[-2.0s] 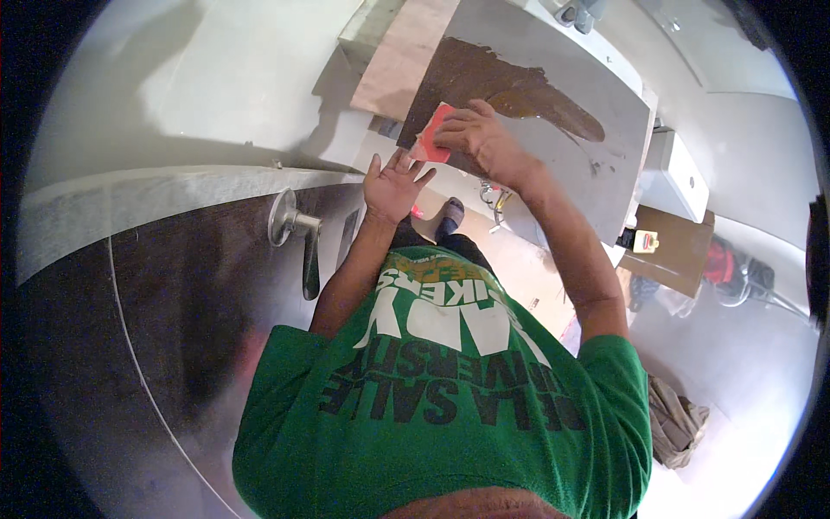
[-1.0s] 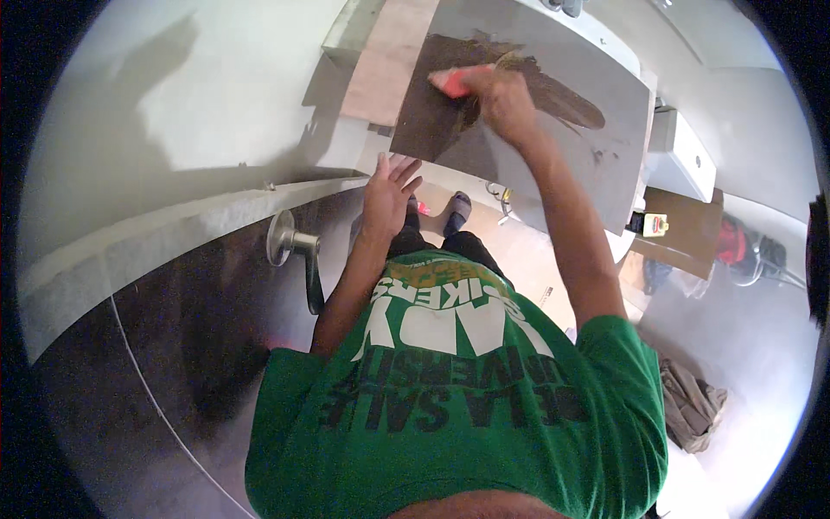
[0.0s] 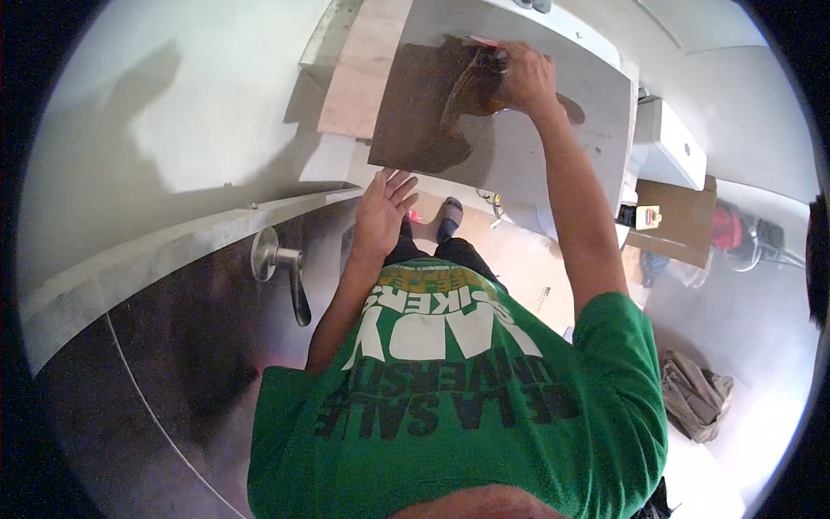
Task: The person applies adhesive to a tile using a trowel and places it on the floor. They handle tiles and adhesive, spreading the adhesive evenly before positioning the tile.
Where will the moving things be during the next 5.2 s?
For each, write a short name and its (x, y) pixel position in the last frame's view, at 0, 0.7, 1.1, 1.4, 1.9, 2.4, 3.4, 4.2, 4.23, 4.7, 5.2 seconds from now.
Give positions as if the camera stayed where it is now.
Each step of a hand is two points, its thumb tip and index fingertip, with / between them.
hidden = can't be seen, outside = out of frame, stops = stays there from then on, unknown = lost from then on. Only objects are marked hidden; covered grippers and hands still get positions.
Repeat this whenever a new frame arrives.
red plastic adhesive spreader: (485, 43) (479, 158) (484, 72) (492, 57) (493, 186) (522, 69) (556, 111) (493, 188) (484, 189) (437, 198) (426, 177)
large thin brown tile sheet: (506, 101) (506, 107) (502, 105) (509, 113) (503, 111) (501, 115) (500, 113) (502, 119) stops
left hand: (374, 177)/(394, 171) (357, 173)/(390, 168) (368, 175)/(386, 171) (376, 173)/(391, 168) (373, 176)/(388, 169) (373, 178)/(387, 172) (371, 176)/(388, 169) (374, 171)/(388, 170) (374, 170)/(388, 170) (357, 164)/(388, 167) (352, 162)/(383, 165)
right hand: (509, 60)/(496, 49) (511, 167)/(495, 154) (505, 82)/(503, 68) (508, 73)/(498, 62) (519, 192)/(502, 184) (537, 81)/(536, 70) (577, 129)/(568, 114) (504, 213)/(499, 198) (496, 215)/(491, 199) (452, 221)/(446, 197) (442, 204)/(434, 182)

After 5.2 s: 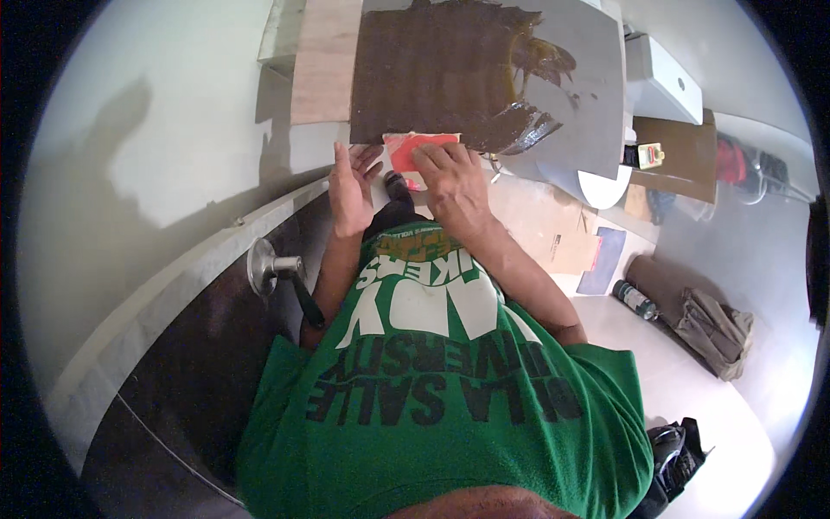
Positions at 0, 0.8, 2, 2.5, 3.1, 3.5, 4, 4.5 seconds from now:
red plastic adhesive spreader: (416, 149) (533, 10) (541, 25) (513, 32) (595, 83) (559, 35) (543, 67) (619, 132)
large thin brown tile sheet: (488, 75) (494, 64) (493, 67) (488, 70) (500, 66) (500, 75) (501, 75) (510, 71)
left hand: (335, 148)/(368, 144) (395, 156)/(405, 151) (399, 155)/(425, 148) (392, 159)/(417, 150) (406, 151)/(421, 143) (449, 161)/(458, 156) (464, 157)/(475, 156) (491, 154)/(487, 151)
right hand: (439, 175)/(426, 154) (555, 23)/(545, 13) (566, 36)/(556, 24) (544, 47)/(528, 34) (616, 100)/(607, 86) (582, 41)/(572, 29) (573, 80)/(557, 66) (633, 148)/(631, 135)

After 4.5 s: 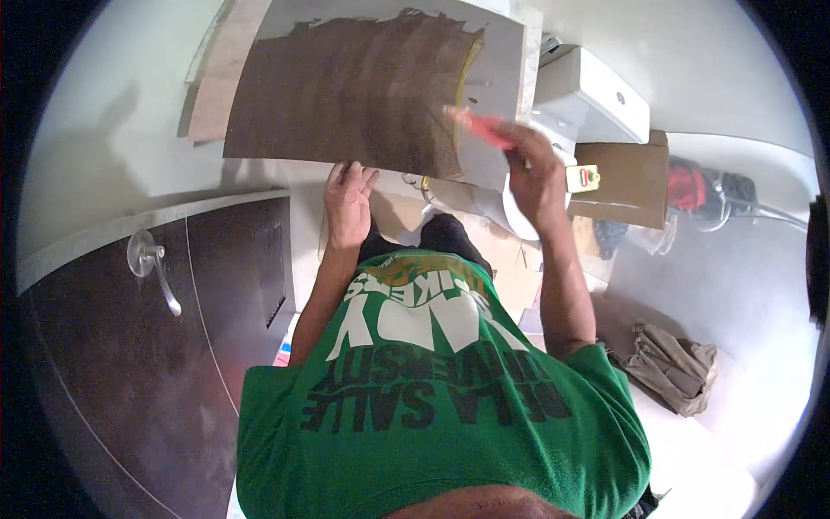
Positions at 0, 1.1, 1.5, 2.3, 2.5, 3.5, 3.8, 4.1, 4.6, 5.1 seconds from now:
red plastic adhesive spreader: (482, 128) (486, 32) (491, 32) (512, 158) (500, 167) (518, 95) (507, 90) (483, 111) (517, 73) (487, 68)
large thin brown tile sheet: (383, 83) (418, 96) (409, 98) (417, 103) (421, 95) (426, 97) (427, 102) (432, 102) (431, 98) (438, 100)
left hand: (357, 168)/(356, 165) (397, 188)/(408, 178) (407, 183)/(424, 178) (395, 188)/(413, 175) (417, 195)/(426, 182) (439, 180)/(447, 176) (461, 184)/(461, 180) (471, 186)/(469, 179) stops
right hand: (504, 147)/(497, 130) (506, 42)/(495, 35) (509, 42)/(498, 34) (538, 167)/(524, 159) (522, 162)/(505, 161) (545, 99)/(533, 94) (529, 86)/(517, 83) (509, 101)/(495, 101) (542, 77)/(531, 71) (511, 66)/(498, 66)

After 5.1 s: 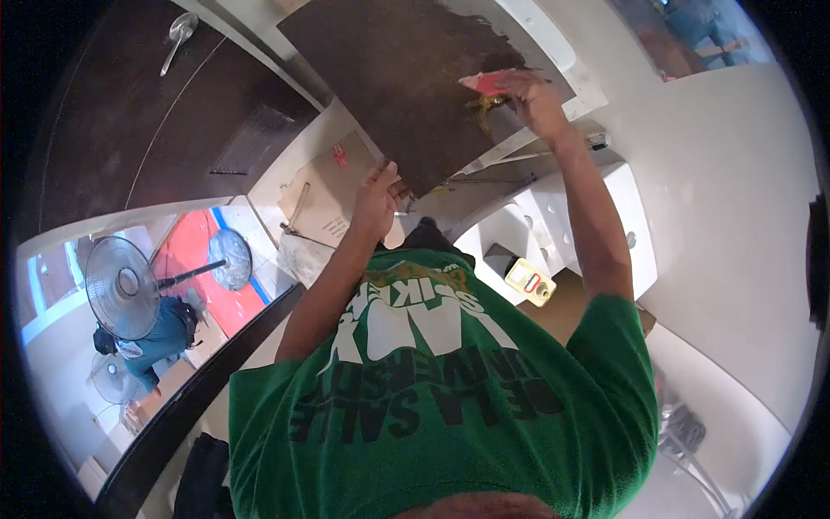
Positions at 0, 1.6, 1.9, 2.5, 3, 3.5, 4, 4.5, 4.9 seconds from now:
red plastic adhesive spreader: (488, 83) (530, 100) (550, 148) (562, 104) (461, 264) (313, 226) (466, 135) (502, 178) (437, 177)
large thin brown tile sheet: (420, 78) (423, 80) (427, 79) (406, 78) (352, 110) (368, 99) (386, 67) (372, 59) (378, 29)
left hand: (392, 166)/(395, 162) (390, 170)/(394, 164) (391, 170)/(394, 164) (317, 180)/(327, 173) (229, 149)/(243, 153) (273, 25)/(291, 34) (257, 112)/(285, 125) (248, 78)/(267, 94) (271, 17)/(285, 26)
right hand: (514, 97)/(499, 87) (549, 128)/(541, 109) (564, 164)/(564, 146) (578, 101)/(567, 97) (480, 270)/(472, 261) (323, 232)/(321, 224) (478, 146)/(471, 142) (515, 186)/(508, 184) (433, 192)/(437, 187)

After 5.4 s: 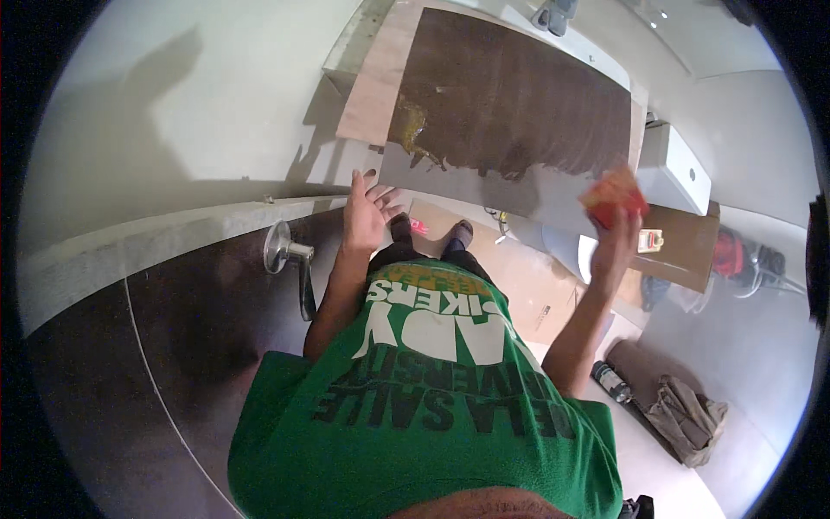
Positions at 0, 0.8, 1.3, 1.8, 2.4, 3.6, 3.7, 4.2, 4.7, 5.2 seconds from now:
red plastic adhesive spreader: (613, 197) (408, 122) (409, 142) (407, 122) (404, 164) (445, 159) (459, 134) (453, 106) (446, 189) (496, 129)
left hand: (356, 172)/(383, 174) (356, 178)/(393, 172) (353, 175)/(394, 165) (357, 172)/(393, 163) (366, 165)/(399, 155) (357, 166)/(391, 161) (357, 167)/(391, 161) (354, 169)/(389, 161) (352, 169)/(385, 162) (361, 174)/(390, 167)
right hand: (616, 207)/(615, 194) (431, 129)/(409, 123) (429, 162)/(411, 146) (431, 133)/(411, 123) (435, 172)/(416, 162) (475, 159)/(455, 153) (487, 149)/(469, 137) (479, 122)/(467, 111) (479, 194)/(459, 180) (519, 149)/(509, 133)

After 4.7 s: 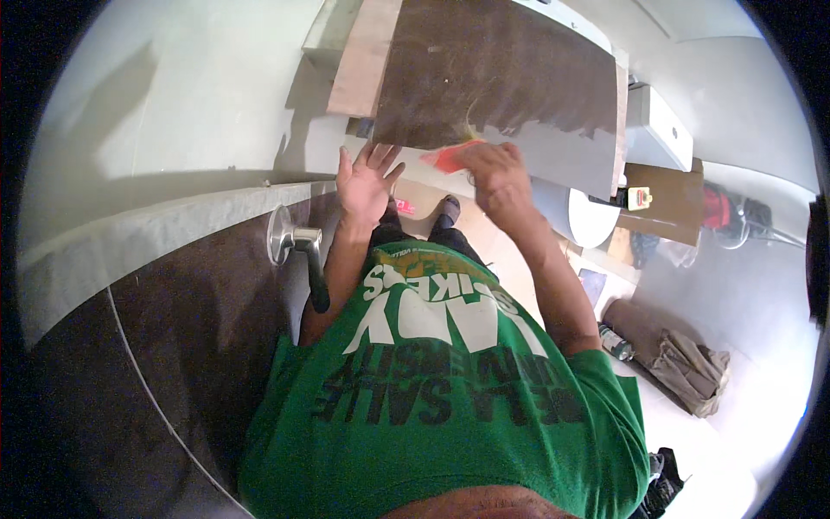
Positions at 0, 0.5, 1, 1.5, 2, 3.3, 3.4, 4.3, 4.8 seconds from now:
red plastic adhesive spreader: (449, 157) (492, 94) (456, 152) (497, 135) (484, 141) (540, 173) (583, 132) (555, 189) (641, 147)
large thin brown tile sheet: (501, 83) (500, 82) (502, 84) (503, 82) (503, 85) (512, 90) (514, 88) (515, 92) (527, 99)
left hand: (342, 149)/(375, 138) (352, 153)/(381, 143) (355, 153)/(389, 143) (353, 153)/(384, 143) (351, 152)/(382, 141) (407, 149)/(423, 144) (411, 148)/(420, 143) (426, 150)/(427, 149) (437, 158)/(438, 159)
right hand: (483, 160)/(462, 147) (517, 113)/(505, 97) (482, 164)/(467, 154) (521, 143)/(510, 126) (509, 157)/(495, 145) (567, 186)/(555, 170) (594, 156)/(589, 138) (579, 198)/(574, 187) (645, 163)/(645, 152)

